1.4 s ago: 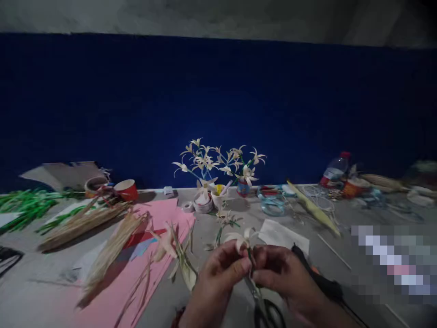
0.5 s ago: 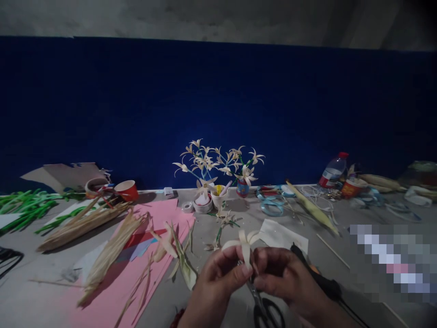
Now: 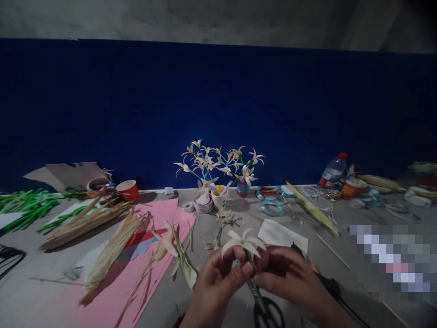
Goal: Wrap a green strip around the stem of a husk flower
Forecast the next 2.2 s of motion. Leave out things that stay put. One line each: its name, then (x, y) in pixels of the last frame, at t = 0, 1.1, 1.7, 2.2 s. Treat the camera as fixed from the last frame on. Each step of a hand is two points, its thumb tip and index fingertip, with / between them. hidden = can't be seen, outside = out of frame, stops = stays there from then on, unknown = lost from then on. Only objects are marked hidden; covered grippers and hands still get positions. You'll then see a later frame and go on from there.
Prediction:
husk flower with green-wrapped stem: (244, 247) (242, 256) (247, 253) (242, 254)
left hand: (253, 264)/(247, 267) (255, 264)/(254, 268) (255, 271)/(255, 270) (249, 266)/(252, 264)
right hand: (252, 281)/(262, 281) (251, 274)/(263, 282) (257, 282)/(270, 281) (259, 269)/(262, 279)

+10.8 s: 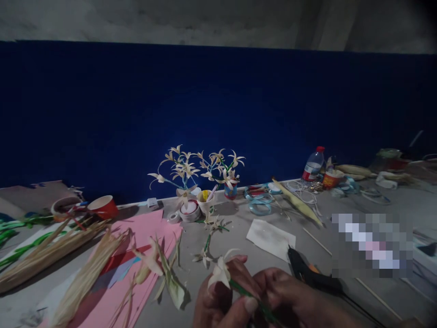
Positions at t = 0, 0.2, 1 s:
husk flower with green-wrapped stem: (229, 278) (229, 270) (233, 260)
right hand: (262, 306)/(260, 306) (257, 291)/(259, 295) (270, 286)/(260, 298)

